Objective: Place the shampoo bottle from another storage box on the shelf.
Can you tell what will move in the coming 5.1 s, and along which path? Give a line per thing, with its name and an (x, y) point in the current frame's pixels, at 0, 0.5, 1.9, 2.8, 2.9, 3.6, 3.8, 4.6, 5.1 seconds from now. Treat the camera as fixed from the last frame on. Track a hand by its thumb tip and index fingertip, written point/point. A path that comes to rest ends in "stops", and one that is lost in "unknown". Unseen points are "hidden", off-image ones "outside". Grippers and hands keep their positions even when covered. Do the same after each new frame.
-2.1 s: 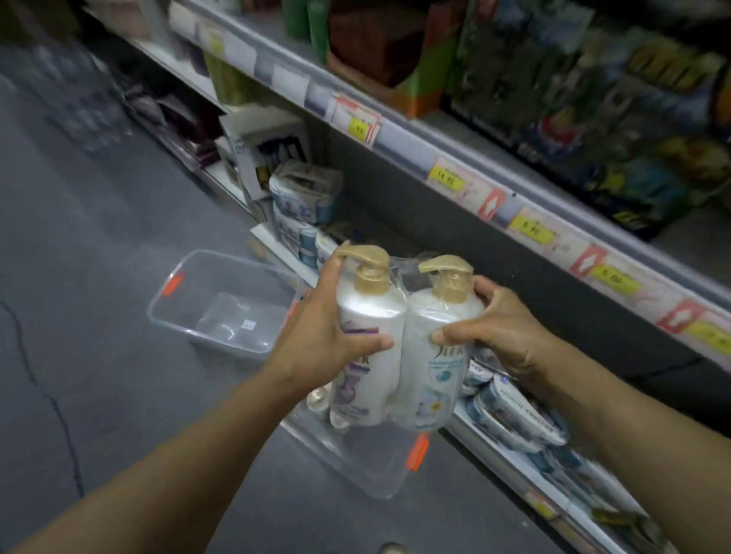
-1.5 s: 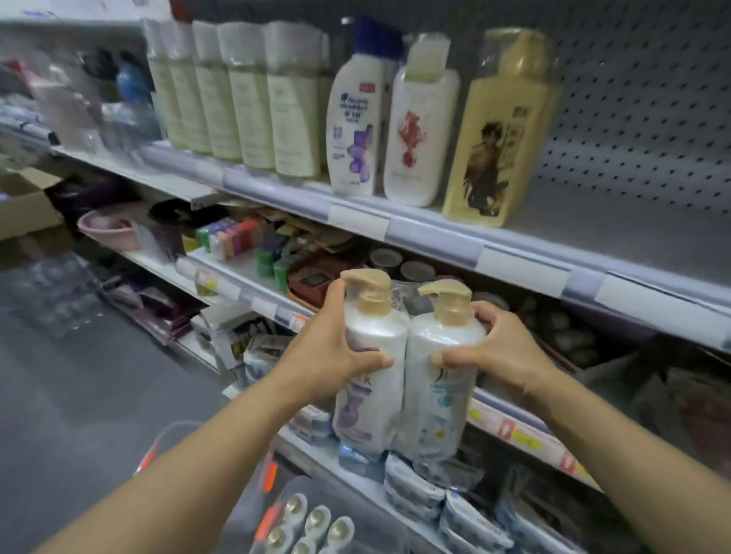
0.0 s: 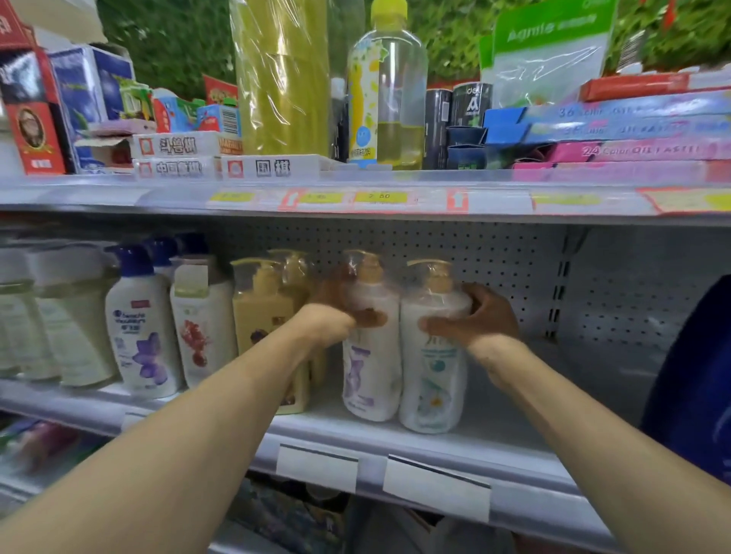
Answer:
twin pack of white pump shampoo bottles (purple and teal labels): (403, 346) (400, 345) (388, 327) stops
left hand: (387, 320)/(374, 293) (384, 389)/(358, 370) (308, 430)/(286, 401) outside outside outside outside outside outside
right hand: (416, 323)/(441, 294) (414, 409)/(451, 387) (346, 461)/(374, 398) outside outside outside outside outside outside

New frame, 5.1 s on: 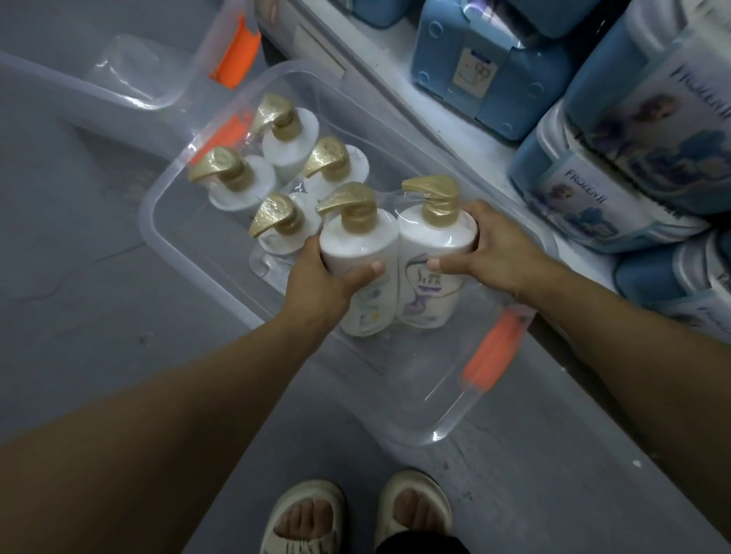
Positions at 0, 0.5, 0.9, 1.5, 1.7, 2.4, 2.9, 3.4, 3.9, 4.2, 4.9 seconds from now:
left hand: (380, 264)/(346, 232) outside unknown
right hand: (425, 261)/(442, 213) outside unknown

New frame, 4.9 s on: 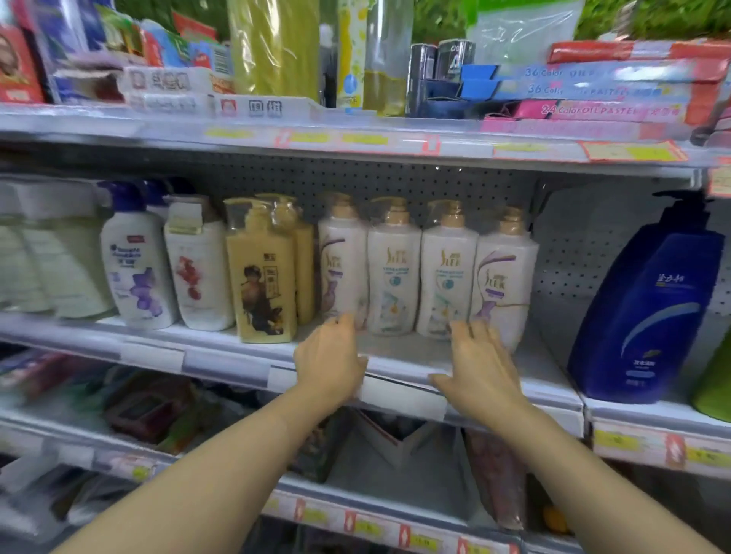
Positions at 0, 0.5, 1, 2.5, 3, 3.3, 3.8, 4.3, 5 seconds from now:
left hand: (366, 348)/(351, 323) (174, 469)/(154, 445) outside outside outside outside outside outside (28, 521)/(36, 527)
right hand: (425, 368)/(450, 324) (217, 488)/(241, 426) outside outside outside outside outside outside (85, 522)/(134, 499)

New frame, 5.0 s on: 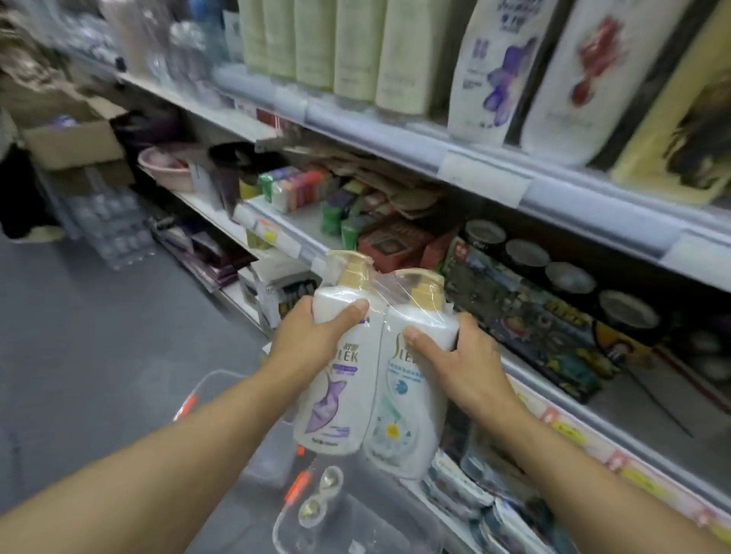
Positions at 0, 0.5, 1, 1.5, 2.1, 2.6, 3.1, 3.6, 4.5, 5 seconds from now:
twin pack of white pump shampoo bottles (purple and teal labels): (380, 371) (612, 207) outside outside outside outside outside stops
left hand: (368, 299)/(353, 309) (583, 73)/(526, 100) outside outside outside outside outside (477, 292)/(445, 263) (287, 507)/(265, 494) (321, 531)/(299, 511)
right hand: (406, 325)/(434, 325) (714, 102)/(730, 134) outside outside outside outside outside (519, 313)/(552, 258) (334, 494)/(343, 461) (343, 503)/(339, 470)

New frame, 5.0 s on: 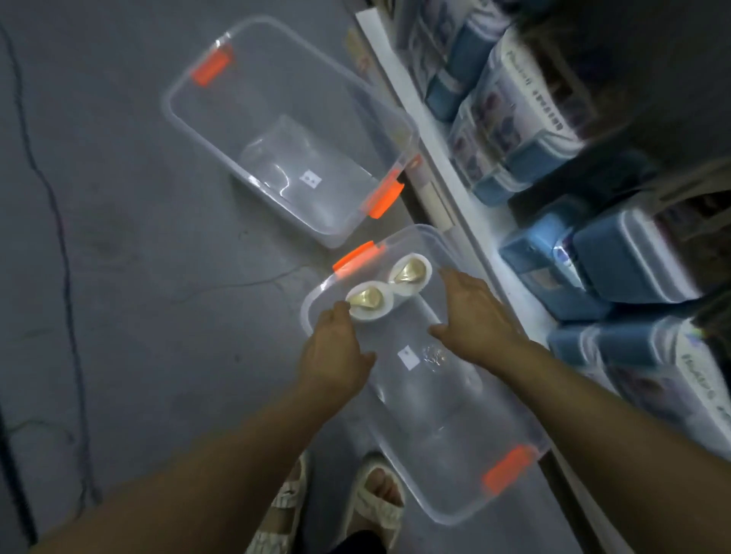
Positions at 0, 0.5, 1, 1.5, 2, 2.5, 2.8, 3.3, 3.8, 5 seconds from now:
twin pack of white pump shampoo bottles (teal and purple labels): (389, 289) (389, 289) (395, 306) (410, 322) (481, 288) hidden hidden hidden hidden hidden
left hand: (375, 349)/(347, 304) (385, 324)/(347, 289) (396, 327)/(366, 291) (403, 327)/(386, 288) (484, 230)/(419, 178) unknown
right hand: (427, 327)/(436, 273) (412, 300)/(414, 249) (405, 330)/(422, 289) (427, 326)/(455, 282) (547, 255)/(605, 210) unknown

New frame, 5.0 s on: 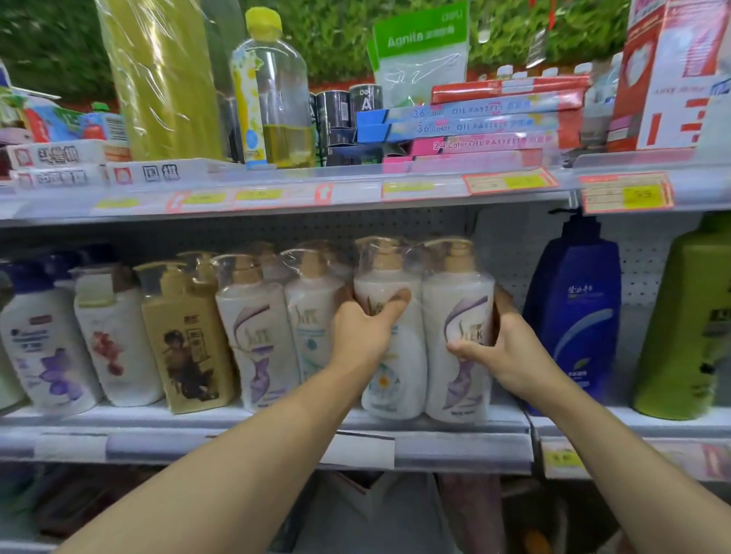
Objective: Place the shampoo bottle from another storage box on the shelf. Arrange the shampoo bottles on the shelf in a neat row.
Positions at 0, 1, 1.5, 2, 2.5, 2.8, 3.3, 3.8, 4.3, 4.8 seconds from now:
left hand: (405, 288)/(382, 302) (409, 348)/(361, 328) (396, 353)/(355, 326) (332, 384)/(305, 350) (157, 457)/(131, 429) outside outside outside outside outside
right hand: (444, 343)/(465, 298) (445, 383)/(468, 331) (445, 389)/(464, 362) (420, 395)/(443, 343) (227, 471)/(236, 390) (63, 502)/(85, 404) outside outside outside outside

